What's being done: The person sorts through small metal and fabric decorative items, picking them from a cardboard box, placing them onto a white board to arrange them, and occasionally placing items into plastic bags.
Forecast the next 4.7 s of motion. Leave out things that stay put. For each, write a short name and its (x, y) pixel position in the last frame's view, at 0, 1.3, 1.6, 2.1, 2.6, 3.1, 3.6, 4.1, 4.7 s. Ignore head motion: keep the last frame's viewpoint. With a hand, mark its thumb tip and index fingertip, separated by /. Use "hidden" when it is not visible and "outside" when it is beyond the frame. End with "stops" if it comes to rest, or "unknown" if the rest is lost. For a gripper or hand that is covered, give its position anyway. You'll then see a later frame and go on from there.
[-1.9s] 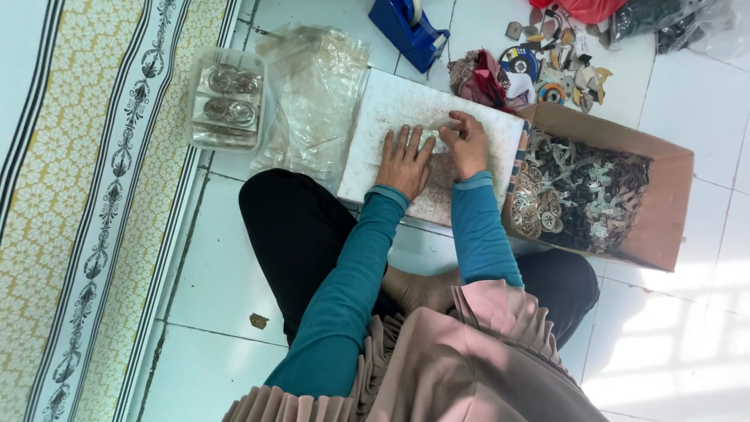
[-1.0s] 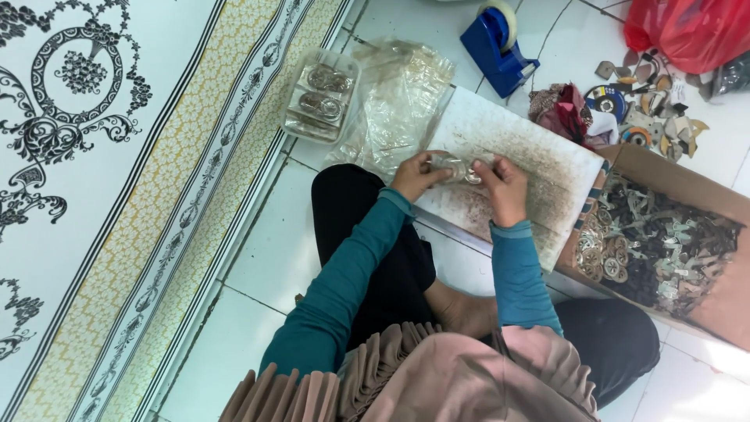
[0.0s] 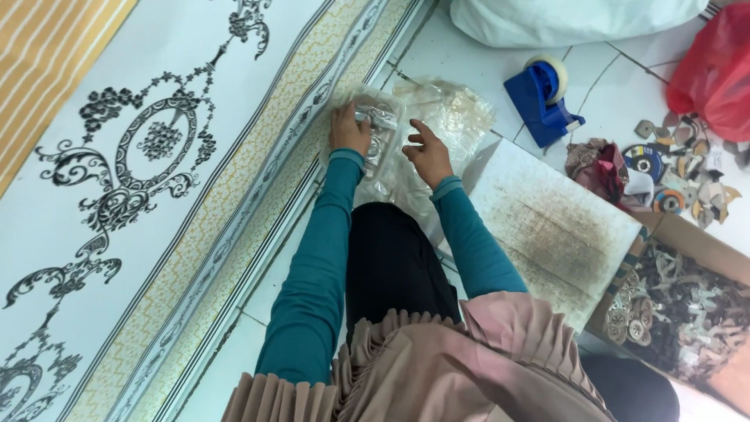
round metal ornament: hidden hidden hidden hidden (639, 293) (640, 291) (658, 297) (659, 295) (668, 310)
left hand: (364, 121)/(352, 103) (617, 306)/(627, 292) (616, 307)/(621, 290) (619, 284)/(627, 277) (628, 293)/(639, 284) (642, 291)/(653, 287) (658, 296)/(672, 293) (661, 298)/(662, 288) (682, 323)/(686, 306)
right hand: (406, 147)/(414, 119) (650, 311)/(660, 303) (621, 306)/(636, 296) (620, 310)/(636, 295) (651, 305)/(658, 298) (677, 312)/(684, 301) (671, 304)/(676, 300) (674, 300)/(675, 297) (672, 316)/(673, 306)

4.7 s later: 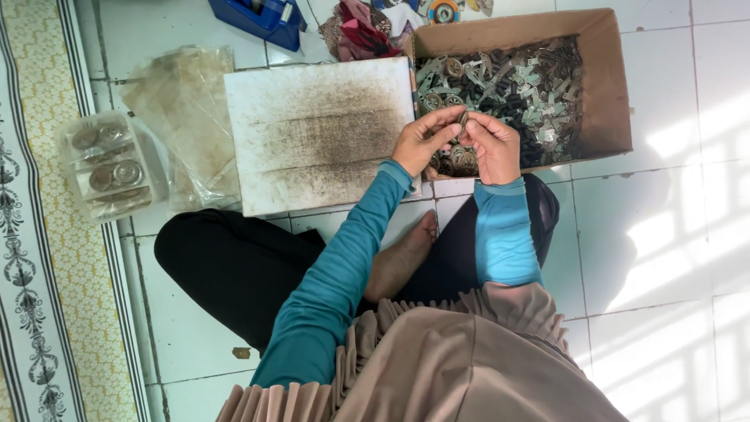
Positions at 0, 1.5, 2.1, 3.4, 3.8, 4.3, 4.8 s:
round metal ornament: (463, 120) (396, 112) (306, 84) (298, 93) stops
round metal ornament: hidden hidden hidden hidden hidden (469, 118) (321, 119)
left hand: (463, 126)/(462, 107) (386, 112)/(386, 105) (297, 81)/(292, 83) (459, 156)/(465, 140) (464, 147)/(470, 133) (461, 120)/(467, 103) (311, 126)/(306, 114)
right hand: (468, 122)/(467, 112) (405, 109)/(408, 103) (313, 77)/(318, 74) (470, 152)/(472, 141) (474, 145)/(474, 137) (480, 119)/(476, 110) (326, 118)/(324, 106)

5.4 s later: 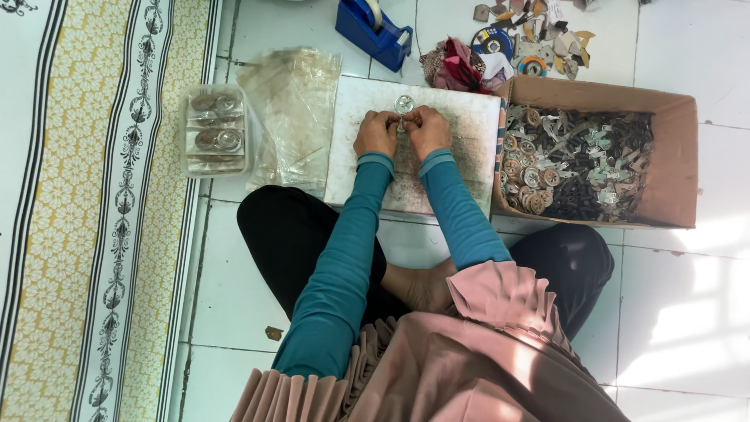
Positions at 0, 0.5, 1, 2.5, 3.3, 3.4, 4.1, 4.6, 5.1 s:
round metal ornament: hidden hidden hidden (433, 157) (387, 146) stops
left hand: (393, 122)/(395, 119) (406, 117)/(406, 111) (536, 182)/(542, 165) (429, 157)/(427, 145) (381, 148)/(378, 137) (382, 148)/(379, 138) (527, 200)/(537, 188) (508, 205)/(509, 196) (533, 185)/(532, 180)
right hand: (408, 122)/(408, 119) (428, 121)/(427, 115) (547, 173)/(550, 167) (438, 154)/(442, 146) (393, 144)/(401, 139) (394, 142)/(402, 138) (524, 191)/(532, 181) (523, 201)/(525, 196) (537, 185)/(541, 177)

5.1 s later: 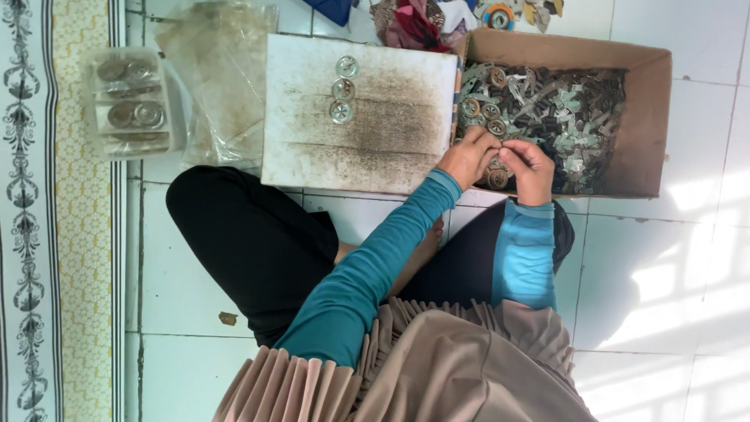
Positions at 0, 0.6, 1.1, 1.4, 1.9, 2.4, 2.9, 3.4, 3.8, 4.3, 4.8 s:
round metal ornament: (500, 145) (383, 124) (339, 127) stops
round metal ornament: hidden hidden hidden hidden hidden hidden (502, 150) (477, 139) (339, 142) (331, 141) (333, 138)
left hand: (497, 150)/(496, 144) (380, 133)/(367, 107) (334, 136)/(323, 115) (340, 134)/(325, 107) (493, 174)/(501, 163) (491, 179)/(488, 156) (494, 156)/(501, 143) (478, 145)/(482, 131) (338, 149)/(334, 137) (328, 142)/(328, 127) (495, 147)/(506, 131)
right hand: (500, 150)/(505, 140) (385, 134)/(389, 119) (348, 131)/(352, 117) (357, 127)/(362, 111) (500, 170)/(506, 159) (503, 171)/(496, 166) (506, 149)/(512, 145) (484, 142)/(491, 137) (344, 142)/(346, 135) (347, 131)/(357, 130) (514, 126)/(515, 120)

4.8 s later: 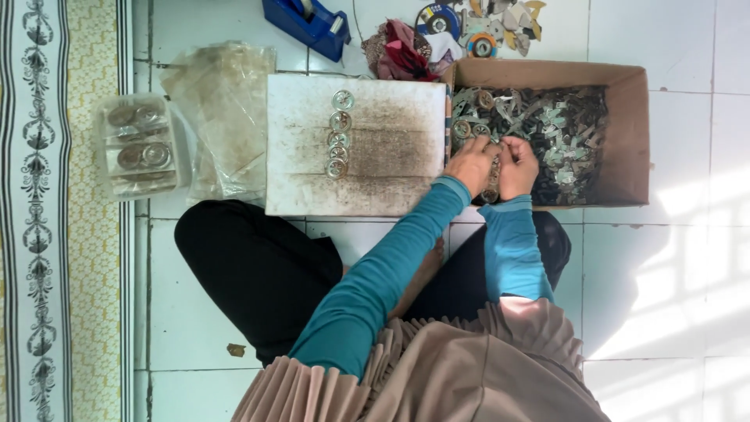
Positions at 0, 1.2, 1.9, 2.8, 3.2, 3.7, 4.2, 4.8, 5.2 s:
round metal ornament: (496, 141) (394, 124) (358, 102) (351, 101) stops
round metal ornament: hidden hidden hidden hidden hidden (483, 144) (369, 127) (352, 119) (348, 119)
left hand: (489, 166)/(498, 150) (398, 125)/(393, 121) (348, 95)/(339, 85) (456, 156)/(455, 152) (458, 151)/(457, 151) (471, 149)/(483, 136) (366, 132)/(364, 119) (348, 126)/(342, 110) (464, 130)/(469, 122)
right hand: (505, 145)/(505, 139) (400, 126)/(402, 118) (364, 100)/(371, 96) (472, 160)/(475, 148) (474, 156)/(478, 147) (479, 145)/(487, 138) (375, 128)/(379, 121) (357, 115)/(368, 106) (483, 121)/(483, 117)

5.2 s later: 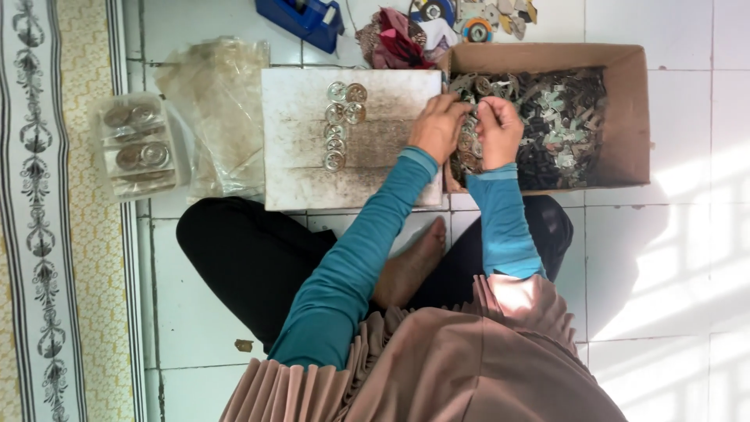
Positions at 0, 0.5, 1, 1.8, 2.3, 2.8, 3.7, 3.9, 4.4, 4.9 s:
round metal ornament: hidden hidden hidden (456, 121) (349, 126) stops
round metal ornament: hidden hidden hidden hidden hidden hidden hidden hidden (483, 148) (448, 134)
left hand: (465, 116)/(469, 107) (459, 146)/(454, 136) (461, 139)/(457, 125) (452, 126)/(458, 110) (342, 134)/(337, 120) (369, 122)/(367, 107) (460, 159)/(459, 161) (464, 154)/(462, 158) (469, 147)/(479, 133) (446, 130)/(446, 131)
right hand: (483, 105)/(483, 101) (476, 149)/(470, 131) (477, 139)/(478, 134) (464, 123)/(468, 115) (354, 119)/(356, 112) (390, 108)/(394, 104) (475, 162)/(473, 151) (471, 161)/(469, 154) (485, 139)/(488, 140) (457, 145)/(458, 136)

